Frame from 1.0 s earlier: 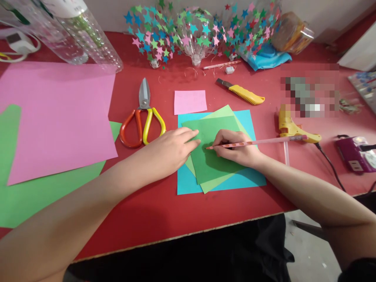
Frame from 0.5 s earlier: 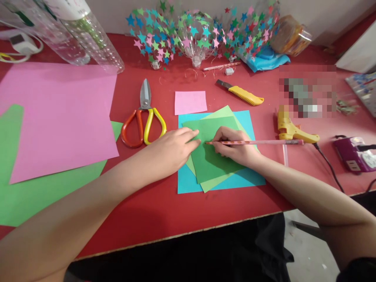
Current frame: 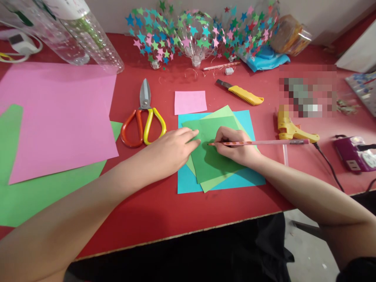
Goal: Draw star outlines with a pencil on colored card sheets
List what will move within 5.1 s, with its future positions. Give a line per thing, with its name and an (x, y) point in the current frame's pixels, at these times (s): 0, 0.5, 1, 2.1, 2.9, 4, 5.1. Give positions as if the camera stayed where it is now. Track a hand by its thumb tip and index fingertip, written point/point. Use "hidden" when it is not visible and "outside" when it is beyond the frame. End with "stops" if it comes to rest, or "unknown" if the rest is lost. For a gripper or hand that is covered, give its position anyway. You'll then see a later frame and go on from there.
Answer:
pink patterned pencil: (258, 143) (262, 142) (255, 148) (259, 149) (259, 154) (264, 152) (259, 145)
right hand: (217, 145)/(221, 147) (220, 147)/(224, 149) (213, 148)/(218, 150) (217, 145)/(222, 148) (217, 149)/(220, 152) (219, 153)/(219, 153) (217, 150)/(222, 152)

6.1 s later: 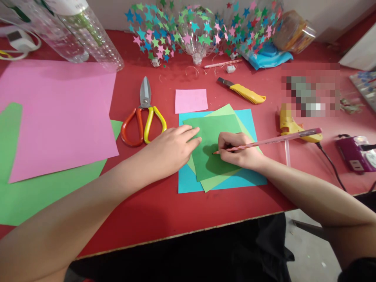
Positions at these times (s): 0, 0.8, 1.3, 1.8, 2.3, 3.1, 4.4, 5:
pink patterned pencil: (267, 142) (260, 150) (266, 148) (269, 148) (266, 154) (273, 140) (261, 145) (266, 144)
dark green card sheet: (214, 146) (214, 146) (214, 146) (214, 146) (214, 146) (213, 141) (212, 138) (212, 138)
light green card sheet: (220, 147) (220, 147) (220, 147) (220, 147) (220, 147) (219, 142) stops
left hand: (191, 147)/(199, 141) (191, 147)/(199, 141) (190, 147)/(199, 140) (191, 148)/(200, 140) (190, 147)/(199, 141) (190, 145)/(198, 137) (196, 153)/(195, 136) (197, 153)/(195, 136)
right hand: (222, 152)/(228, 153) (215, 153)/(220, 155) (220, 150)/(225, 153) (222, 150)/(227, 153) (219, 154)/(223, 158) (221, 143)/(226, 144) (218, 150)/(222, 152) (221, 151)/(225, 153)

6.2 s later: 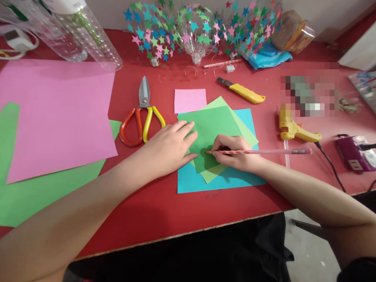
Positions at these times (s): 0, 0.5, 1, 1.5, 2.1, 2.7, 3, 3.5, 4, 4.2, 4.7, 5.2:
pink patterned pencil: (259, 152) (265, 150) (269, 148) (266, 154) (264, 146) (264, 147) (263, 147) (263, 149) (266, 147) (268, 144) (267, 145) (262, 153)
right hand: (214, 153)/(218, 155) (219, 151)/(223, 154) (222, 150)/(226, 152) (220, 155)/(223, 157) (219, 150)/(223, 153) (220, 156)/(223, 158) (220, 158)/(224, 161) (217, 153)/(222, 155) (221, 155)/(226, 157) (223, 155)/(227, 157) (222, 157)/(227, 159) (216, 157)/(220, 160)

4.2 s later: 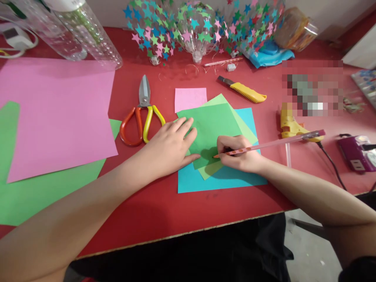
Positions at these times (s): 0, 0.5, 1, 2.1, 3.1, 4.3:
pink patterned pencil: (269, 144) (268, 145) (263, 153) (268, 150) (267, 161) (238, 173)
left hand: (198, 154)/(194, 130) (197, 155)/(194, 130) (197, 155)/(194, 131) (197, 155)/(195, 130) (196, 155)/(194, 130) (190, 146)/(190, 119)
right hand: (223, 155)/(228, 157) (223, 157)/(228, 159) (217, 157)/(221, 159) (223, 154)/(228, 156) (221, 162)/(225, 165) (217, 170)/(209, 155)

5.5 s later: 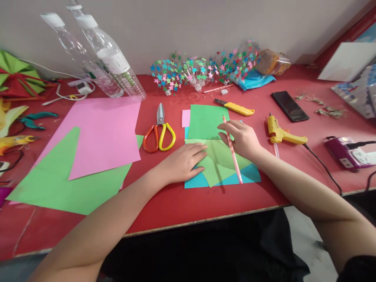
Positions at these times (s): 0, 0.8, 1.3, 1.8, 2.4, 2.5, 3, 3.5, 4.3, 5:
pink patterned pencil: (232, 150) (227, 147) (244, 150) (243, 141) (241, 142) (241, 143) (242, 145) (246, 144) (241, 146) (243, 149)
dark green card sheet: (210, 123) (205, 111) stops
light green card sheet: (219, 159) (224, 161) (231, 159) stops
right hand: (220, 134)/(217, 132) (215, 137)/(211, 130) (215, 139)/(212, 142) (213, 147)/(215, 148) (211, 149)/(214, 152) (211, 149)/(214, 151) (210, 145)/(214, 148) (215, 149)/(218, 150) (210, 149)/(214, 151) (210, 148)/(215, 151)

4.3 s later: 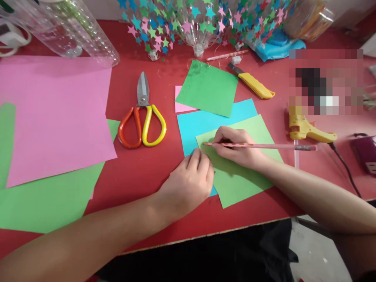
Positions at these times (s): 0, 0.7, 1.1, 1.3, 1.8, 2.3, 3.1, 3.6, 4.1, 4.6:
pink patterned pencil: (260, 146) (262, 151) (268, 149) (267, 150) (264, 154) (267, 131) (270, 145) (267, 144) (267, 146) (273, 143)
left hand: (206, 168)/(208, 157) (206, 168)/(208, 157) (205, 168)/(208, 157) (205, 169)/(208, 158) (204, 168)/(209, 156) (206, 168)/(208, 158) (200, 147)/(202, 141) stops
right hand: (214, 145)/(221, 149) (215, 144)/(222, 149) (220, 143)/(226, 147) (219, 144)/(226, 148) (216, 149)/(221, 154) (219, 134)/(225, 140) (222, 153)/(224, 154) (222, 155)/(225, 157) (219, 150)/(224, 152) (224, 152)/(229, 154)

